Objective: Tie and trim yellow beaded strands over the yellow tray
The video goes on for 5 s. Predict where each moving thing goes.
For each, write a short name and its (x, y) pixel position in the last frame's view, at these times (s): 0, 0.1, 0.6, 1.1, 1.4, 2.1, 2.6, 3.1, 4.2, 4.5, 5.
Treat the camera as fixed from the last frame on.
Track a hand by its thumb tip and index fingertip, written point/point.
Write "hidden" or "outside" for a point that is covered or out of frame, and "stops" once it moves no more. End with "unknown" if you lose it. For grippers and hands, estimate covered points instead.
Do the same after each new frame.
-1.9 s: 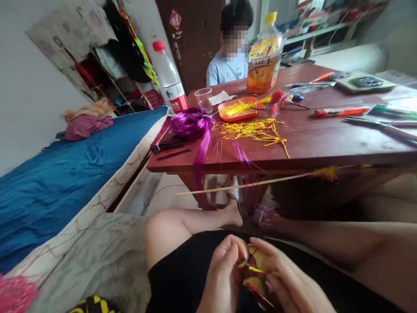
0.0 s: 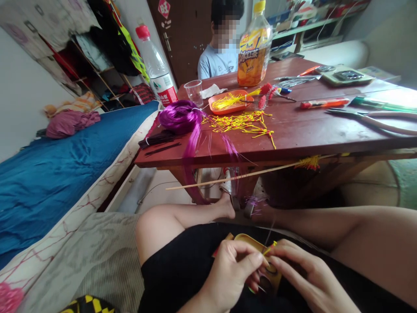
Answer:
yellow beaded strand: (268, 250) (269, 251) (267, 249) (262, 245) (264, 243) (267, 261) (252, 245) (252, 236) hidden hidden (257, 234)
left hand: (266, 255)/(265, 272) (269, 257)/(266, 275) (265, 253)/(267, 265) (265, 254)/(260, 261) (264, 258)/(261, 261) (258, 282)/(264, 281) (253, 257)/(253, 257) (249, 250)/(258, 263) (257, 242)/(250, 243) (251, 240)/(252, 250) (249, 244)/(263, 253)
right hand: (273, 261)/(269, 273) (265, 254)/(266, 274) (265, 250)/(267, 264) (283, 255)/(279, 249) (266, 274)/(250, 260) (291, 308)/(265, 297) (258, 247)/(253, 254) (248, 233)/(249, 241) (266, 246)/(252, 247) (253, 230)/(253, 242) (246, 228)/(254, 235)

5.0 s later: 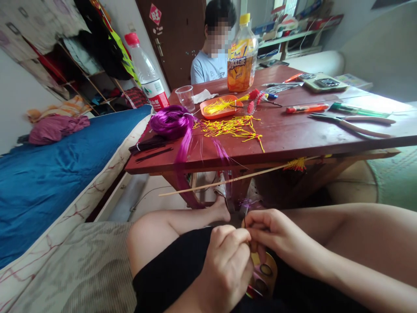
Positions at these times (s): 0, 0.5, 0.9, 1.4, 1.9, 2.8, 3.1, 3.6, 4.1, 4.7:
yellow beaded strand: (250, 238) (247, 230) hidden hidden hidden hidden (252, 241) hidden hidden (254, 243)
left hand: (242, 249)/(256, 257) (247, 239)/(244, 243) (245, 238)/(250, 249) (246, 244)/(245, 246) (246, 251)/(257, 256) (246, 255)/(259, 261) (247, 251)/(246, 248) (245, 251)/(257, 256) (251, 247)/(249, 250) (248, 254)/(248, 252)
right hand: (238, 233)/(247, 240) (264, 255)/(246, 253) (246, 226)/(247, 240) (259, 254)/(243, 254) (235, 225)/(245, 237) (236, 224)/(246, 238) (269, 272)/(249, 267) (237, 224)/(246, 236) (256, 241)/(248, 252) (270, 272)/(248, 272)

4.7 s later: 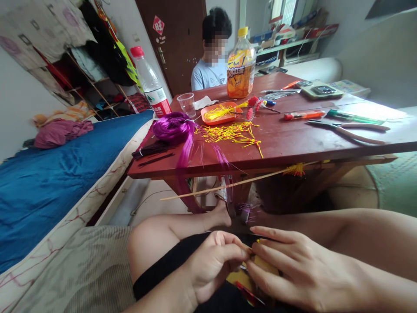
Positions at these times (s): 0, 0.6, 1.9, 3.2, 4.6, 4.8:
yellow beaded strand: (254, 248) hidden (247, 262) (247, 262) (251, 262) (253, 261)
left hand: (248, 259)/(248, 257) (247, 269)/(257, 276) (241, 261)/(247, 267) (239, 264)/(241, 274) (247, 267)/(247, 278) (252, 267)/(251, 267)
right hand: (269, 276)/(248, 277) (241, 245)/(247, 254) (247, 261)/(255, 273) (248, 266)/(255, 275) (250, 270)/(259, 274) (252, 262)/(261, 273)

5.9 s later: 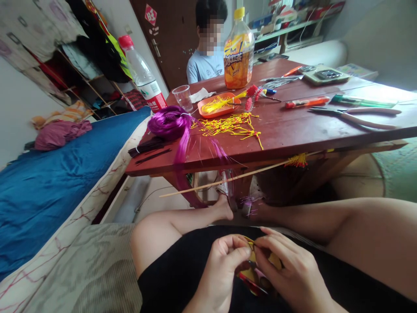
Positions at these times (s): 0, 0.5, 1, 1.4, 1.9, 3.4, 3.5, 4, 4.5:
yellow beaded strand: (251, 243) (251, 248) (247, 246) (252, 243) (253, 258) (255, 240) (252, 244) (252, 246) hidden
left hand: (256, 250)/(248, 253) (255, 256)/(250, 257) (258, 253)/(250, 247) (254, 247)/(253, 252) (255, 257)/(253, 262) (249, 265)/(256, 275) (256, 261)/(260, 259) (264, 275)/(264, 285) (236, 262)/(246, 272)
right hand: (263, 243)/(257, 252) (260, 248)/(257, 258) (257, 254)/(254, 263) (258, 254)/(256, 266) (259, 259)/(256, 271) (254, 243)/(257, 258) (252, 246)/(251, 258) (256, 254)/(254, 266) (259, 252)/(251, 252)

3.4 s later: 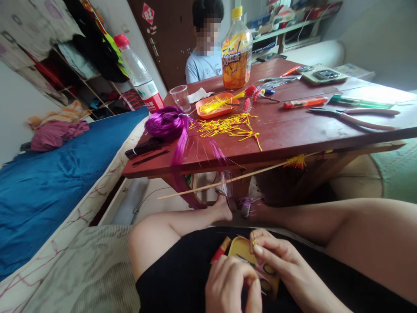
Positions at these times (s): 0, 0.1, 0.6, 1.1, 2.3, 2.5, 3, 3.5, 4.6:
yellow beaded strand: (254, 243) (251, 247) (251, 250) hidden (247, 260) (248, 258) (248, 255) (247, 259) (252, 259)
left hand: (248, 269)/(255, 280) (255, 264)/(259, 262) (263, 280)/(264, 289) (235, 266)/(245, 276) (239, 242)/(244, 256) (244, 255)/(246, 274) (243, 253)/(245, 271) (242, 245)/(242, 261) (226, 230)/(227, 242)
right hand: (253, 246)/(256, 261) (252, 249)/(251, 261) (255, 258)/(253, 270) (259, 255)/(250, 255) (249, 259)/(258, 278) (250, 258)/(254, 276) (250, 259)/(251, 270) (250, 260)/(253, 273) (249, 262)/(250, 272)

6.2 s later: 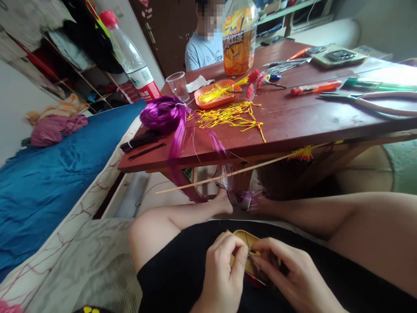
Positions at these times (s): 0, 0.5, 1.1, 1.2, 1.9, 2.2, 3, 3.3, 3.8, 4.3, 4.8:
yellow beaded strand: (251, 252) (248, 253) (246, 247) (247, 249) (236, 250) (233, 253) (243, 257) (248, 262) (243, 253) (239, 246) (252, 258)
green-handled awl: hidden hidden hidden hidden hidden hidden hidden (268, 261) (269, 251) (263, 269) (259, 265)
left hand: (246, 245)/(250, 263) (247, 235)/(244, 248) (244, 236)/(243, 249) (245, 237)/(245, 253) (233, 247)/(228, 262) (231, 251)/(226, 266) (240, 256)/(238, 273) (250, 264)/(256, 272) (250, 268)/(251, 278) (238, 252)/(239, 262) (246, 263)/(251, 274)
right hand: (255, 255)/(254, 259) (252, 254)/(247, 255) (251, 251)/(246, 250) (254, 249)/(248, 249) (251, 267)/(246, 274) (236, 279)/(237, 272) unknown

